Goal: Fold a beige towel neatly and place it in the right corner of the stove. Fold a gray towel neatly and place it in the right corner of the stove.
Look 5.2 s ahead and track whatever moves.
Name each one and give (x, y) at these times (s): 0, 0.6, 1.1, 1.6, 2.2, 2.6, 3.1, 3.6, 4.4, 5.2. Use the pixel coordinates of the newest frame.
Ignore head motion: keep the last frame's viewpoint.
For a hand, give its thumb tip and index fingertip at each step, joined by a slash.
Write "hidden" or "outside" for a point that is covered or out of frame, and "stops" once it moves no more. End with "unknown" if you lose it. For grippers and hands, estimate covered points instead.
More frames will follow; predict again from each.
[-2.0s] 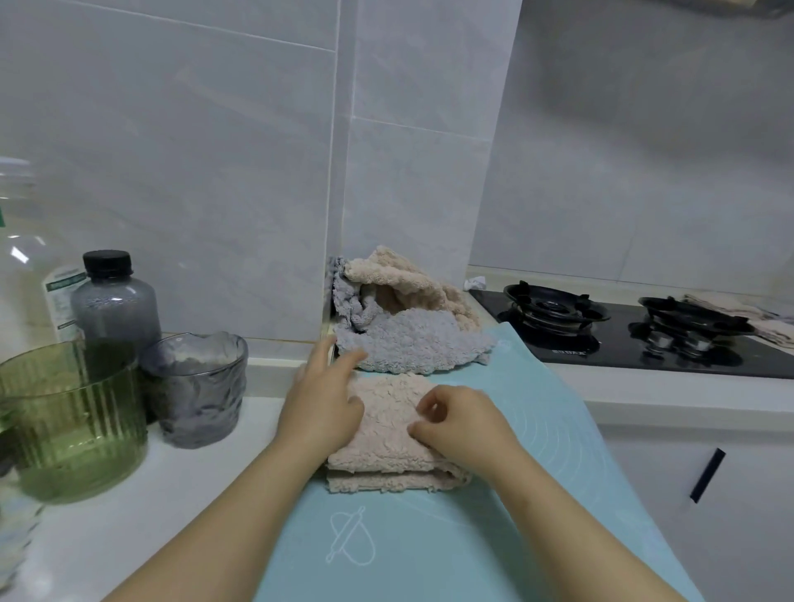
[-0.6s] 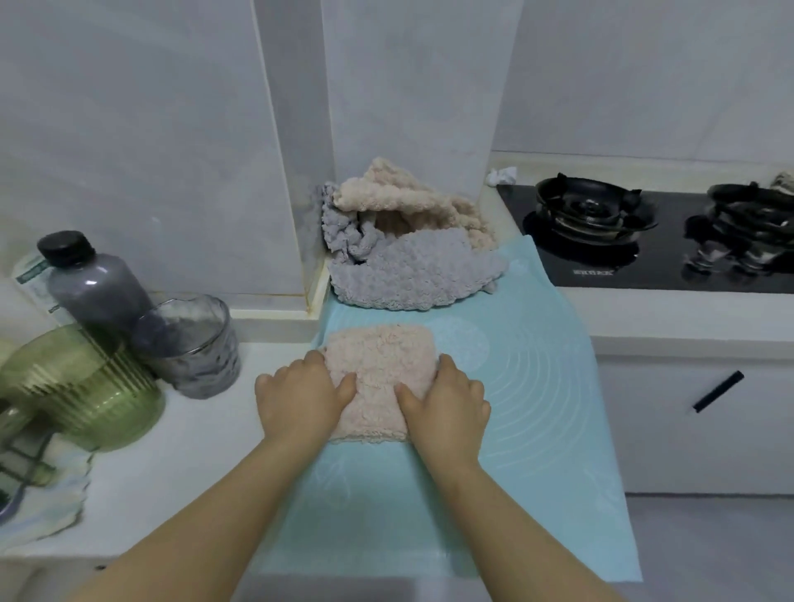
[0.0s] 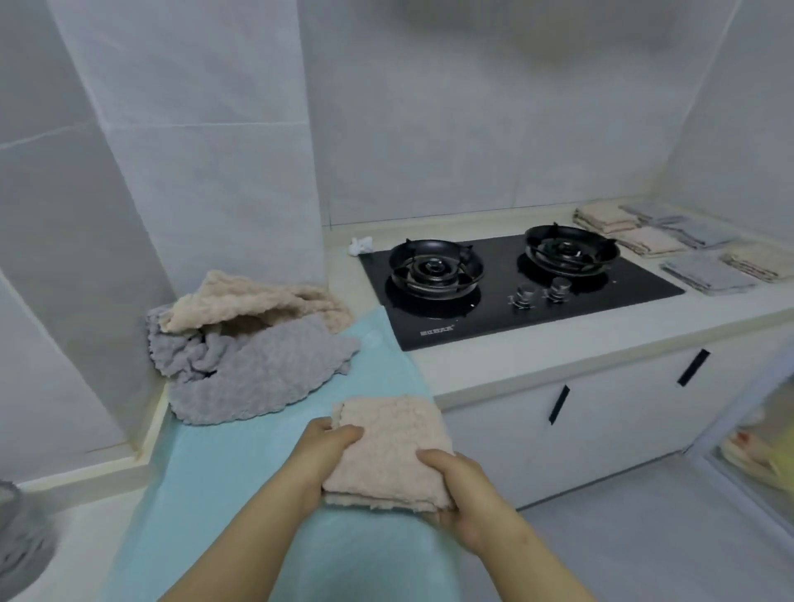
folded beige towel: (388, 452) (678, 308) (709, 241) (718, 213) (725, 212) (715, 221) (705, 227) (730, 217) hidden hidden
left hand: (362, 429)/(350, 426) (644, 313)/(636, 292) (689, 242)/(683, 229) (697, 218)/(690, 210) (704, 224)/(695, 216) (703, 237)/(686, 227) (698, 239)/(678, 229) (679, 218)/(670, 215) (631, 351)/(611, 346) (347, 424)/(345, 410)
right hand: (412, 459)/(409, 455) (682, 321)/(673, 321) (716, 251)/(713, 252) (718, 224)/(712, 227) (730, 222)/(722, 219) (705, 224)/(693, 216) (697, 229)/(688, 223) (686, 216)/(674, 214) (624, 341)/(611, 352) (355, 390)/(339, 397)

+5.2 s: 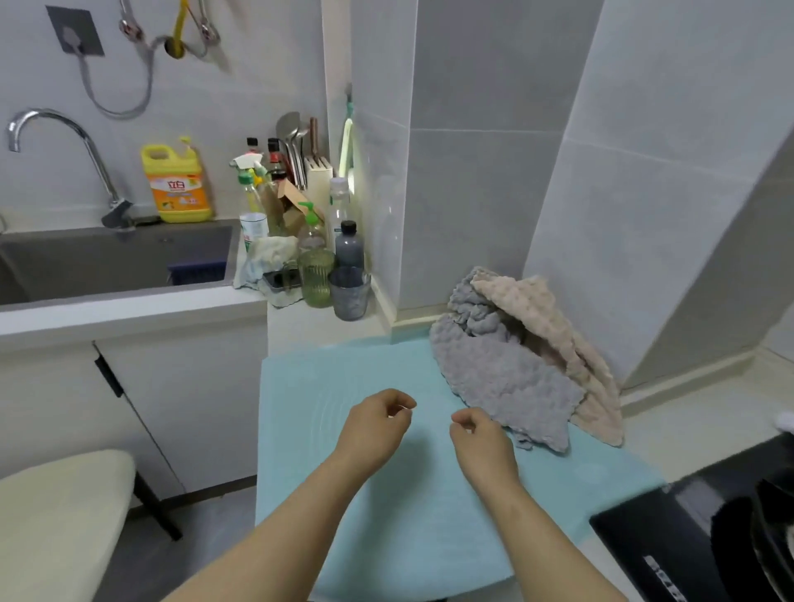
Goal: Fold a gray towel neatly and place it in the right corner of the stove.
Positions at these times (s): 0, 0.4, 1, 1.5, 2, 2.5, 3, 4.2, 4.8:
gray towel: (506, 379) (501, 374) (423, 389) (399, 395) (405, 399) (441, 371) (422, 370) (418, 409) (431, 409)
left hand: (405, 410)/(418, 405) (400, 344)/(411, 342) (385, 384)/(415, 365) (369, 377)/(373, 371) (386, 346)/(401, 342) (424, 321)/(416, 337) (419, 356)/(428, 339) (410, 364)/(433, 340) (413, 353)/(437, 340)
right hand: (458, 423)/(450, 413) (472, 394)/(480, 379) (378, 398)/(380, 398) (359, 401)/(379, 391) (375, 379)/(415, 392) (434, 366)/(429, 369) (414, 341)/(420, 342) (444, 400)/(476, 368) (450, 416)/(489, 409)

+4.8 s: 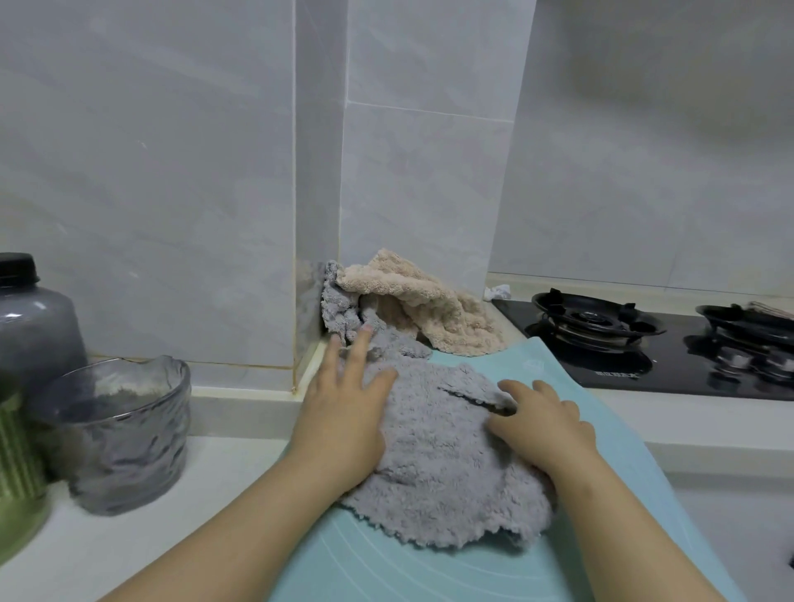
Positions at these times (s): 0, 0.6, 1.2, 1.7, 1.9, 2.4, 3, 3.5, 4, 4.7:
gray towel: (434, 453) (434, 438) (437, 451) (444, 418) (460, 469) (442, 510) (448, 495) (463, 508) (479, 529) outside
left hand: (374, 407)/(396, 359) (411, 432)/(411, 418) (367, 551)/(362, 504) (360, 449)/(361, 455) (373, 492)/(394, 475) (372, 380)/(396, 372) (364, 384)/(370, 374) (401, 518)/(404, 521) (347, 599)/(361, 577) (305, 601)/(351, 592)
right hand: (494, 415)/(499, 375) (487, 387)/(508, 353) (470, 578)/(455, 504) (554, 442)/(542, 441) (585, 456)/(557, 455) (544, 398)/(536, 385) (553, 399)/(545, 387) (623, 546)/(563, 527) outside outside

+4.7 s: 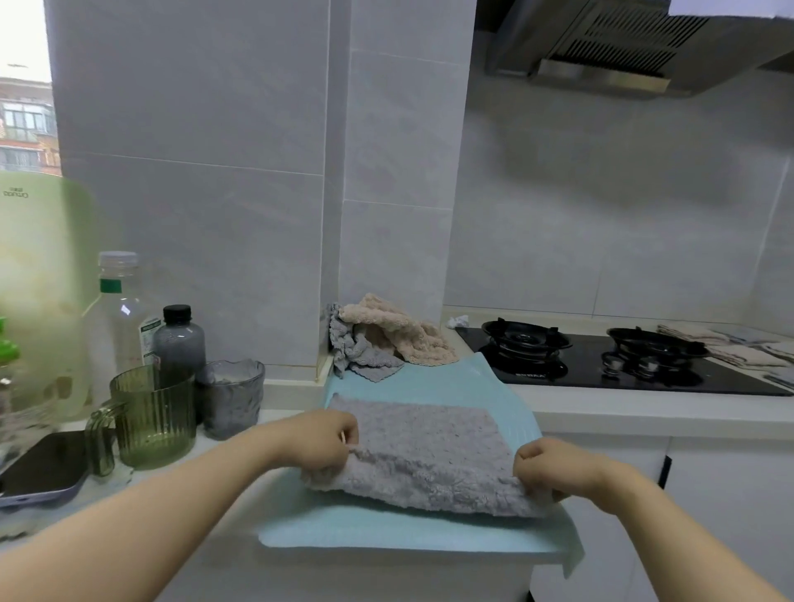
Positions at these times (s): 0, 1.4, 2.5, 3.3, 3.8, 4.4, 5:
gray towel: (428, 457) (422, 427) (427, 422) (411, 419) (388, 418) (380, 415) (381, 425)
left hand: (336, 448)/(355, 448) (366, 380)/(363, 381) (412, 425)/(417, 403) (376, 360)/(376, 366) (373, 376)/(367, 362) (360, 402)/(357, 386) (373, 408)/(369, 390)
right hand: (526, 480)/(531, 479) (490, 384)/(489, 390) (483, 406)/(493, 388) (477, 389)/(482, 366) (418, 351)/(412, 352) (405, 382)/(403, 382) (386, 410)/(389, 392)

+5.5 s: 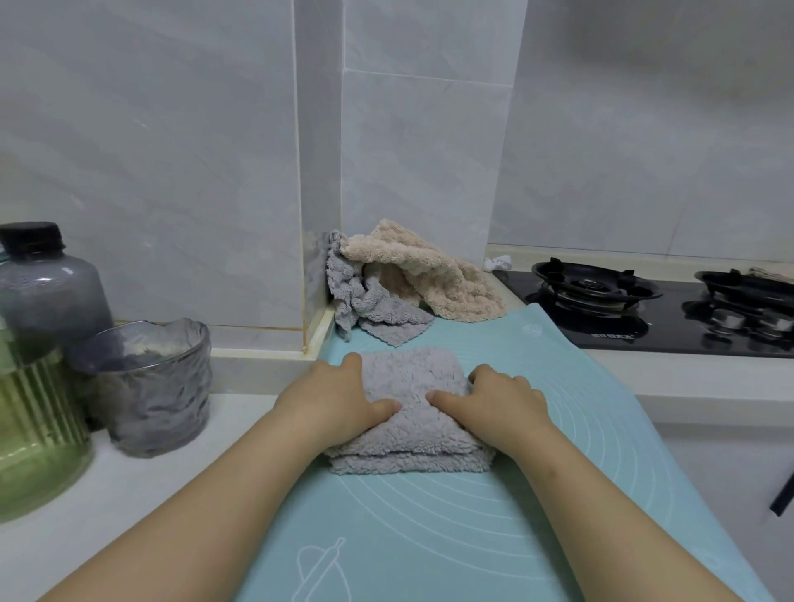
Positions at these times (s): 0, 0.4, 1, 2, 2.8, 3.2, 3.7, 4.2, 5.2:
gray towel: (409, 412) (411, 385) (511, 335) outside outside outside outside outside outside
left hand: (401, 398)/(358, 359) (395, 376)/(376, 326) (469, 354)/(465, 332) outside outside outside outside outside outside
right hand: (425, 388)/(463, 392) (432, 368)/(445, 369) (532, 353)/(534, 310) outside outside outside outside outside outside

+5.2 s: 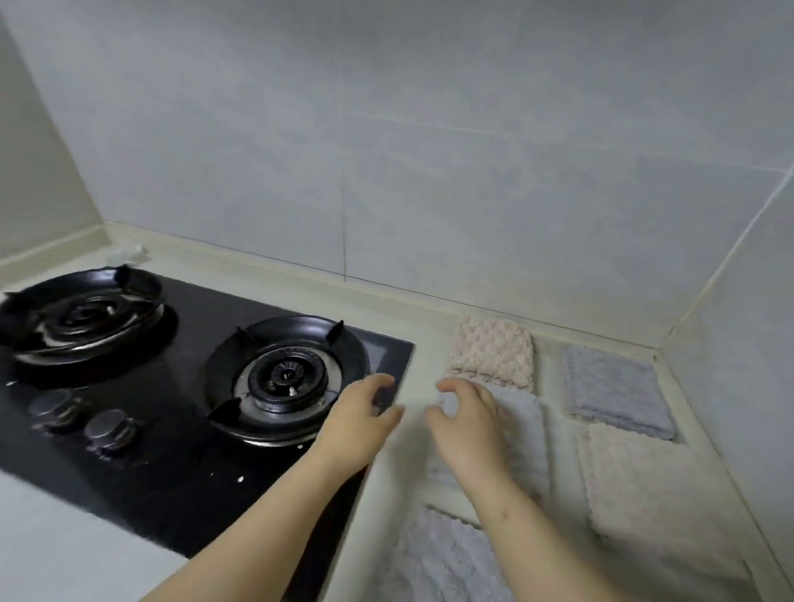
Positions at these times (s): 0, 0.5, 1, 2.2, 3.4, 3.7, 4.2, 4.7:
left hand: (401, 403)/(394, 373) outside unknown
right hand: (434, 403)/(432, 379) outside outside outside outside outside outside outside

